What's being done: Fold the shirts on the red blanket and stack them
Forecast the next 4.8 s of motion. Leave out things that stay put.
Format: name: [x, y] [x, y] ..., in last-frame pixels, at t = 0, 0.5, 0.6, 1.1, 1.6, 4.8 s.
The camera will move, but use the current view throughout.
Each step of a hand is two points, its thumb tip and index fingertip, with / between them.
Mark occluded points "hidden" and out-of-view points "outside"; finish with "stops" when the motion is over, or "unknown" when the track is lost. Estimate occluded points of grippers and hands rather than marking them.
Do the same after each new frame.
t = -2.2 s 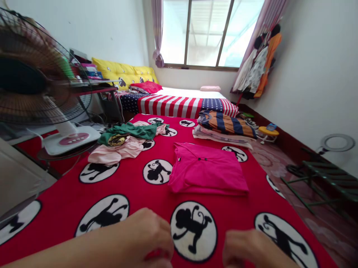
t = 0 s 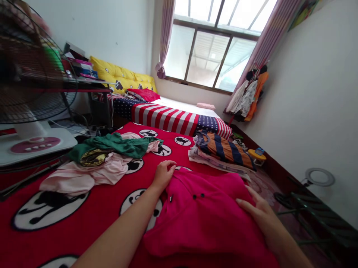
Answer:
magenta buttoned shirt: [204, 212] [217, 173] [219, 167] [226, 146] [228, 149] [228, 149]
green T-shirt: [110, 147] [110, 147] [110, 147] [110, 147] [110, 147] [215, 204]
left hand: [175, 165]/[177, 164] [169, 164]/[172, 160] [170, 164]/[172, 160] [171, 165]/[175, 162] [172, 167]/[176, 166] [186, 183]/[175, 187]

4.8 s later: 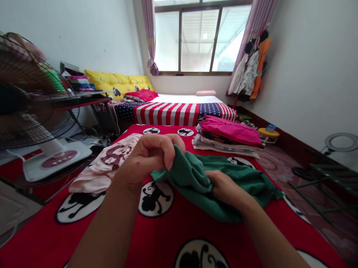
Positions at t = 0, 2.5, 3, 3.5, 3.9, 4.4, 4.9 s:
green T-shirt: [218, 182] [167, 136] [163, 131] [170, 138] [170, 136] [166, 135] [163, 142]
left hand: [177, 163]/[167, 167] [160, 124]/[159, 120] [162, 130]/[163, 130] [158, 144]/[160, 143] [157, 142]/[159, 141] unknown
right hand: [210, 186]/[198, 182] [174, 126]/[178, 124] [165, 123]/[166, 121] [164, 124]/[165, 123] [167, 136]/[168, 133] [172, 137]/[173, 139] [170, 139]/[171, 139]

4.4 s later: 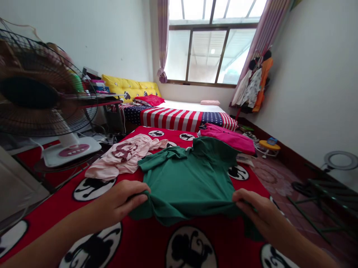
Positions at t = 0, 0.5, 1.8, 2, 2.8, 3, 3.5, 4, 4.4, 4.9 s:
green T-shirt: [190, 181] [187, 214] [190, 209] [190, 210] [194, 212] [190, 208] [185, 207] [193, 199] stops
right hand: [238, 205]/[234, 208] [226, 213]/[220, 203] [241, 186]/[245, 185] [242, 185]/[245, 187] [232, 170]/[233, 166] [212, 170]/[216, 168] [214, 170]/[216, 171] [216, 161]/[218, 162] [219, 162]/[221, 161] [221, 162]/[221, 160]

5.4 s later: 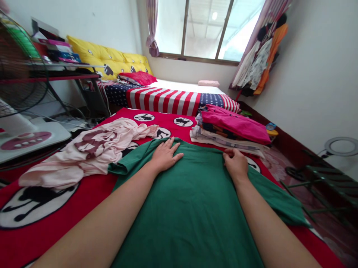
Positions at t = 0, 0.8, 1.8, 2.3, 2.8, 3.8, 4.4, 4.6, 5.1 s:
green T-shirt: [191, 201] [190, 203] [192, 216] [197, 210] [196, 207] [180, 210] [180, 214] [178, 216] [177, 230]
left hand: [183, 154]/[179, 143] [182, 154]/[179, 144] [186, 195]/[185, 174] [187, 196]/[186, 175] [186, 198]/[178, 165] [123, 159]/[116, 144] [109, 145]/[109, 145] [110, 133]/[111, 134] [108, 168]/[96, 177]
right hand: [225, 154]/[224, 152] [225, 154]/[224, 153] [273, 193]/[275, 190] [269, 181]/[266, 170] [213, 168]/[215, 156] unknown

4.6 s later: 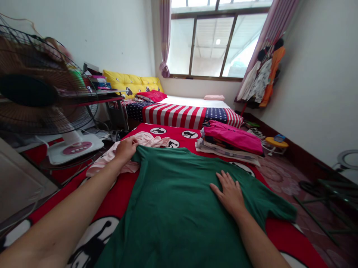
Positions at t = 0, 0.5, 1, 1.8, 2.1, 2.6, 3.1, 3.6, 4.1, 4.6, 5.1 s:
green T-shirt: [185, 207] [184, 214] [184, 215] [192, 205] [195, 207] [205, 219] [214, 208] [210, 202] [212, 202] [213, 199] [206, 193]
left hand: [138, 144]/[138, 144] [138, 167]/[130, 173] [128, 203]/[129, 198] [118, 230]/[114, 234] [119, 221]/[114, 227] [178, 215]/[174, 220] [190, 177]/[191, 167] [194, 185]/[194, 172] unknown
right hand: [212, 184]/[217, 174] [213, 184]/[217, 174] [213, 184]/[217, 174] [135, 181]/[138, 172] [136, 171]/[139, 169] [187, 152]/[185, 151] [198, 167]/[199, 160] [206, 165]/[208, 164] [213, 165]/[215, 161] [211, 161]/[211, 159] [181, 147]/[183, 145]

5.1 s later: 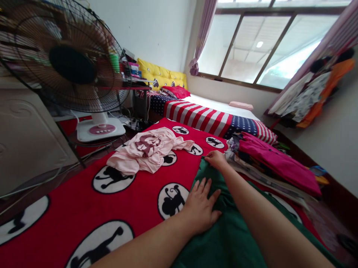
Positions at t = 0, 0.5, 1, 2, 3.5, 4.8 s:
green T-shirt: [235, 227] [232, 230] [239, 254] outside [238, 252] [223, 262]
left hand: [224, 213]/[221, 190] [223, 212]/[218, 188] [220, 210]/[216, 187] outside [240, 219]/[234, 195] [232, 198]/[224, 175]
right hand: [206, 155]/[207, 154] [205, 157]/[207, 151] [223, 190]/[223, 180] outside unknown

